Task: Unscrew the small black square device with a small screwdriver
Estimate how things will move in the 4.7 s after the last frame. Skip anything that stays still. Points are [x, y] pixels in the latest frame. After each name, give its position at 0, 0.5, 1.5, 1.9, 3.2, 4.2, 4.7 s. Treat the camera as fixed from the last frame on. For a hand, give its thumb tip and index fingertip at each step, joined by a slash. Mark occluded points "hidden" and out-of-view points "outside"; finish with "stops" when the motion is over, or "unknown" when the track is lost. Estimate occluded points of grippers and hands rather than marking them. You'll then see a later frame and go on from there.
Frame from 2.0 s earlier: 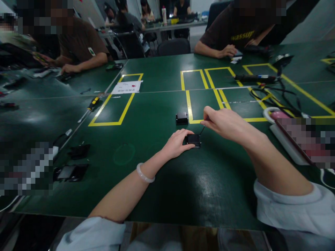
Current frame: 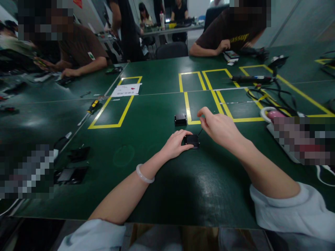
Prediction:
right hand: [201, 119]/[200, 116] [198, 120]/[202, 123] [202, 121]/[199, 119] [200, 120]/[202, 120] stops

